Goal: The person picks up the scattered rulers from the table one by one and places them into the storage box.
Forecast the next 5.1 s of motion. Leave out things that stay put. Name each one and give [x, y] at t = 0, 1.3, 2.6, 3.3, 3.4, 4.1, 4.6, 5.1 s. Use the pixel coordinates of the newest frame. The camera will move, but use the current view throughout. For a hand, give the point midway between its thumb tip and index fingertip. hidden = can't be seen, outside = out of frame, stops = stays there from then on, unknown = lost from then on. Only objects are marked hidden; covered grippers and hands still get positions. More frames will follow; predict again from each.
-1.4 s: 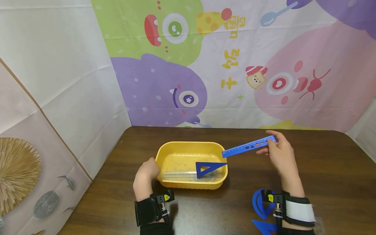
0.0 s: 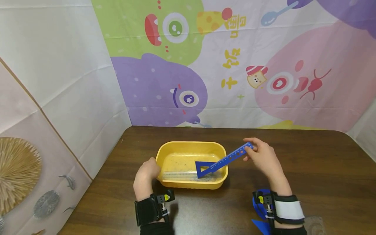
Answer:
blue straight stencil ruler: [231, 158] [215, 171] [202, 173] stops
right hand: [240, 142] [225, 154] [216, 160] [225, 153] [227, 152] [239, 153] [248, 168] [248, 182]

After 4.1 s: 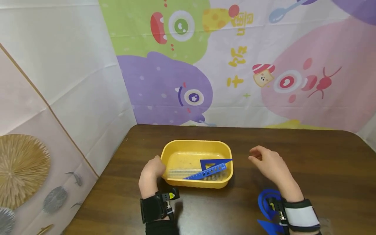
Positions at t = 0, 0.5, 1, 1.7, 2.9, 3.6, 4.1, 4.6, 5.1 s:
blue protractor: [267, 203] [267, 203] [267, 203] [269, 202] [270, 200] [271, 199] [269, 199] [267, 196] [264, 191]
right hand: [245, 153] [254, 168] [253, 183] [261, 193] [266, 196] [267, 194] [266, 193] [265, 189] [262, 189]

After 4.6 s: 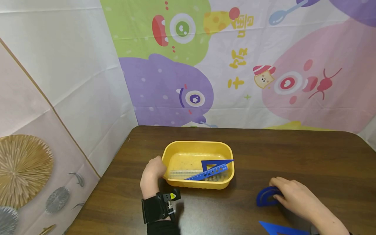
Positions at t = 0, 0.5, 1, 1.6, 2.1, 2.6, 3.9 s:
blue protractor: [269, 196] [265, 191] [261, 185] [259, 177] [251, 174] [243, 172] [227, 170]
right hand: [266, 190] [263, 189] [261, 184] [252, 175] [248, 171] [244, 169] [231, 168]

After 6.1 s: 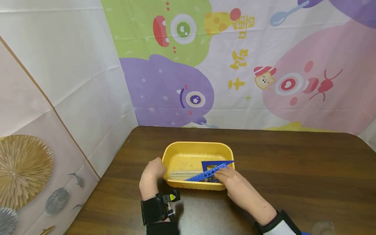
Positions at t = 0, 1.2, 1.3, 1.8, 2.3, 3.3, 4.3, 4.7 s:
blue triangle set square: [305, 233] [305, 233] [305, 233] [305, 233] [305, 233] [276, 224] [276, 224] [276, 229]
right hand: [218, 174] [237, 175] [240, 177] [250, 192] [260, 207] [267, 218] [265, 222] [265, 224]

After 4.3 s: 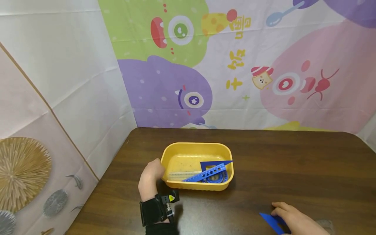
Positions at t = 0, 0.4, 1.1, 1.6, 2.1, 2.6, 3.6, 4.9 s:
blue triangle set square: [276, 223] [275, 228] [281, 227] [282, 227] [282, 224] [279, 215] [268, 201] [238, 189]
right hand: [265, 221] [265, 224] [274, 224] [275, 224] [275, 222] [272, 213] [260, 199] [236, 182]

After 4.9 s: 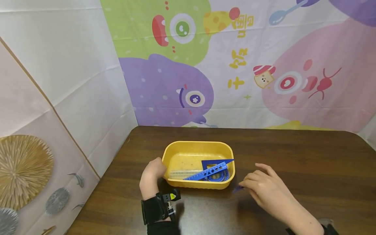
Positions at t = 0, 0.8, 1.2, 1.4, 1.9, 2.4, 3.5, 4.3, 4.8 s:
blue triangle set square: [240, 188] [221, 182] [212, 181] [208, 179] [210, 176] [208, 174] [199, 172] [194, 170] [194, 170]
right hand: [238, 181] [222, 176] [215, 175] [212, 172] [209, 165] [204, 163] [203, 167] [227, 169] [245, 174]

